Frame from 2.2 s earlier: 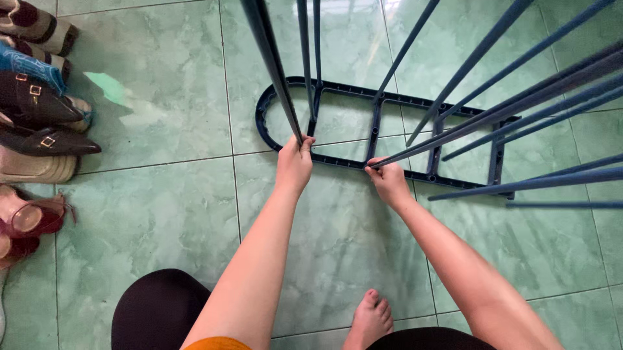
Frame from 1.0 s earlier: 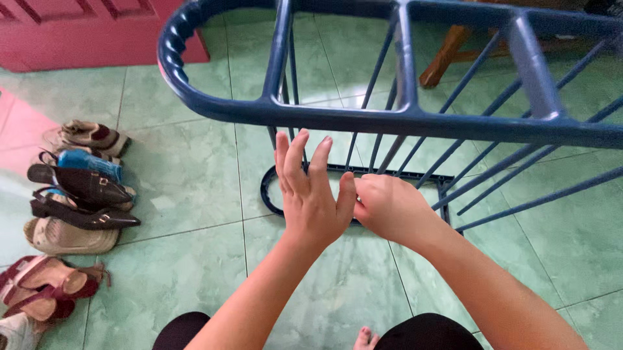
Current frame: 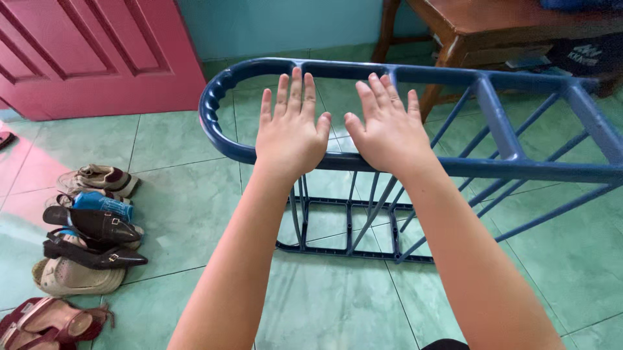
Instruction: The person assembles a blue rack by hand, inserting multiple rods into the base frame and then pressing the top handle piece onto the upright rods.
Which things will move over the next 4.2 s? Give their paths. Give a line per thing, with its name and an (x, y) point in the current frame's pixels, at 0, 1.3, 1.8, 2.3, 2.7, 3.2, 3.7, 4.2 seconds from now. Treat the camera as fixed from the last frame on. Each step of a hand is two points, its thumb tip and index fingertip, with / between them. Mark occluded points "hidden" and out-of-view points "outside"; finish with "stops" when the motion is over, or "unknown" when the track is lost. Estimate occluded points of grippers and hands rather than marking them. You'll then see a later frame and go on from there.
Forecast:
blue rack frame with rods: (428, 126) (417, 135) (407, 130) (407, 133) (416, 130) (414, 129) (420, 122) (421, 124)
left hand: (326, 116)/(304, 74) (332, 108)/(313, 61) (332, 110)/(311, 71) (337, 113)/(321, 75) (339, 117)/(321, 75) (297, 117)/(286, 92) (299, 123)/(294, 108) (238, 99)/(247, 72)
right hand: (349, 117)/(364, 82) (364, 122)/(374, 85) (366, 112)/(381, 73) (368, 127)/(380, 85) (368, 130)/(379, 88) (375, 141)/(380, 101) (385, 142)/(387, 103) (346, 153)/(359, 135)

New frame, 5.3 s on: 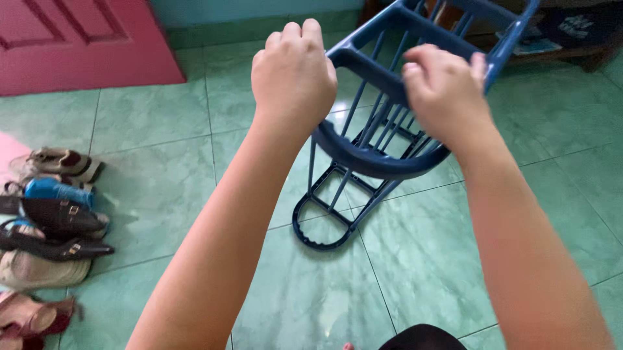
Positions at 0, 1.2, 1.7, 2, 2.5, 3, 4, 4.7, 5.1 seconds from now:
blue rack frame with rods: (428, 63) (414, 66) (415, 70) (411, 66) (412, 62) (400, 63) (394, 67) (399, 72) (406, 72)
dark blue ladder-shaped base frame: (358, 175) (353, 155) (353, 155) (353, 155) (353, 155) (360, 167) (347, 167) (334, 180) (330, 172)
thin blue rod: hidden hidden hidden hidden hidden (311, 151) hidden (324, 162) (327, 158)
left hand: (324, 58)/(312, 48) (313, 70)/(311, 30) (318, 77)/(313, 34) (317, 74)/(312, 34) (311, 66)/(310, 34) (311, 67)/(320, 42) (337, 98)/(322, 62) (356, 100)/(320, 78) (326, 93)/(331, 87)
right hand: (413, 63)/(409, 59) (355, 23)/(364, 21) unknown

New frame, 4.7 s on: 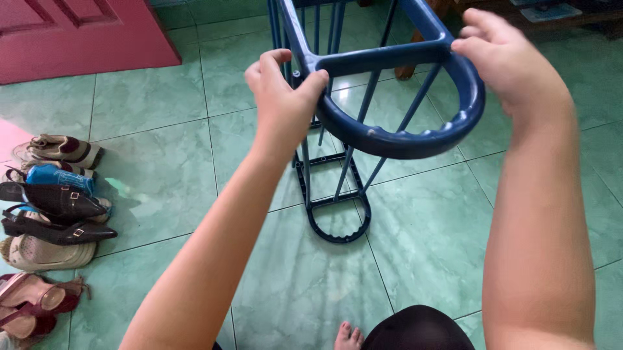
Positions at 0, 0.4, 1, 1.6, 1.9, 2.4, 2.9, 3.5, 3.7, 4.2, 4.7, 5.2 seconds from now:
blue rack frame with rods: (370, 44) (365, 42) (349, 36) (349, 35) (350, 38) (346, 40) (359, 40) (348, 36) (343, 35) (342, 39) (340, 43) (347, 39)
thin blue rod: (303, 141) (306, 136) (311, 142) (310, 137) stops
left hand: (325, 75)/(290, 53) (297, 69)/(303, 62) (304, 75)/(318, 68) (301, 71)/(320, 76) (303, 72)/(321, 77) (305, 72)/(324, 68) (308, 75)/(326, 78) (311, 76)/(329, 72) (313, 78)/(329, 70) (314, 79)/(330, 69) (318, 77)/(333, 66) (319, 79)/(335, 73)
right hand: (449, 45)/(460, 8) (333, 94)/(344, 77) (329, 114)/(344, 96) (330, 109)/(341, 91) (329, 107)/(341, 84) (332, 108)/(340, 86) (330, 122)/(344, 73) (339, 89)/(339, 71) (337, 91)/(337, 73) (332, 89)/(333, 72) (329, 93)/(331, 75) (315, 82)/(333, 69)

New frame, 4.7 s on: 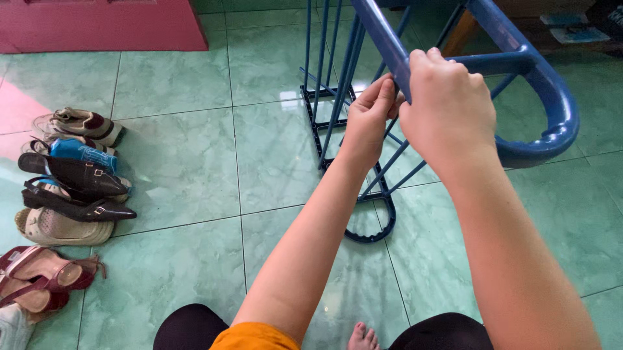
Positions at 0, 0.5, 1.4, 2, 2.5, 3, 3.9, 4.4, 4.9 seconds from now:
blue rack frame with rods: (438, 49) (447, 46) (434, 13) (380, 27) (379, 18) (364, 24) (361, 24) (364, 32) (363, 29)
dark blue ladder-shaped base frame: (349, 158) (349, 158) (346, 155) (321, 172) stops
left hand: (390, 81)/(403, 71) (390, 83)/(405, 78) (427, 47)/(419, 59) (483, 77)/(454, 90) (430, 63)/(403, 88) (432, 61)/(408, 84) (418, 57)/(394, 79) (416, 55)/(394, 75) (412, 57)/(391, 79)
right hand: (411, 99)/(420, 81) (401, 87)/(422, 75) (459, 100)/(471, 128) (541, 87)/(540, 100) (502, 67)/(505, 72) (451, 33)/(466, 17) (480, 6)/(486, 15) unknown

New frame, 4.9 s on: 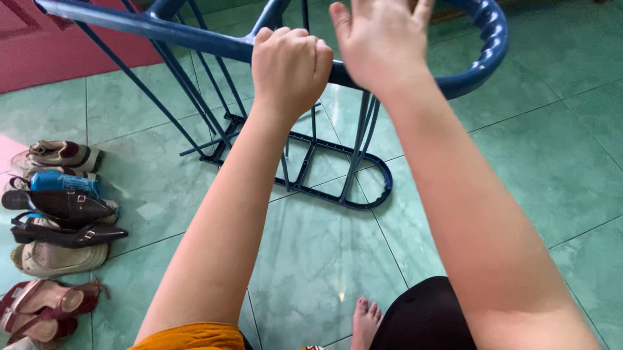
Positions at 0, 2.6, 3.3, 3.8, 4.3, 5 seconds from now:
blue rack frame with rods: (268, 24) (263, 27) (271, 43) (295, 47) (305, 74) (315, 90)
left hand: (321, 41)/(312, 66) (337, 44)/(326, 57) (277, 152)/(271, 139) (279, 190)/(279, 179) (292, 199)/(293, 187) (293, 196)/(290, 191)

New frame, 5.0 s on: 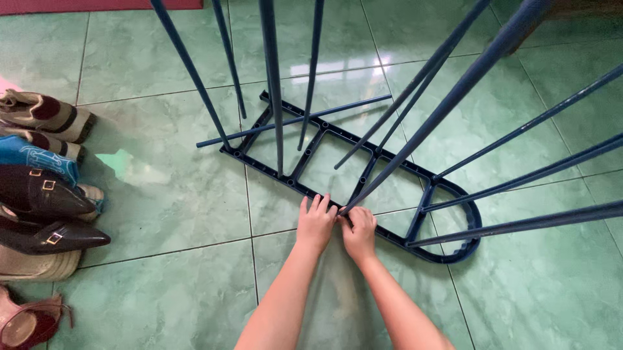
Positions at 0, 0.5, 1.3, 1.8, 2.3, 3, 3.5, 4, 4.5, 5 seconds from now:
blue rack frame with rods: (399, 83) (402, 84) (392, 94) (389, 102) (397, 113) (393, 104) (408, 99) (411, 113) (413, 121) (403, 122)
left hand: (336, 217)/(333, 210) (337, 217)/(332, 209) (334, 216)/(331, 210) (337, 220)/(340, 215) (339, 220)/(340, 217) (343, 219)/(340, 208) (338, 200)/(333, 173) (350, 199)/(341, 174) (351, 197)/(344, 179) (348, 196)/(343, 190)
right hand: (340, 217)/(343, 211) (341, 216)/(344, 211) (342, 218)/(345, 213) (348, 219)/(350, 214) (352, 217)/(354, 212) (355, 217)/(354, 209) (344, 176)/(347, 166) (348, 181)/(350, 172) (350, 181)/(353, 175) (347, 186)/(350, 180)

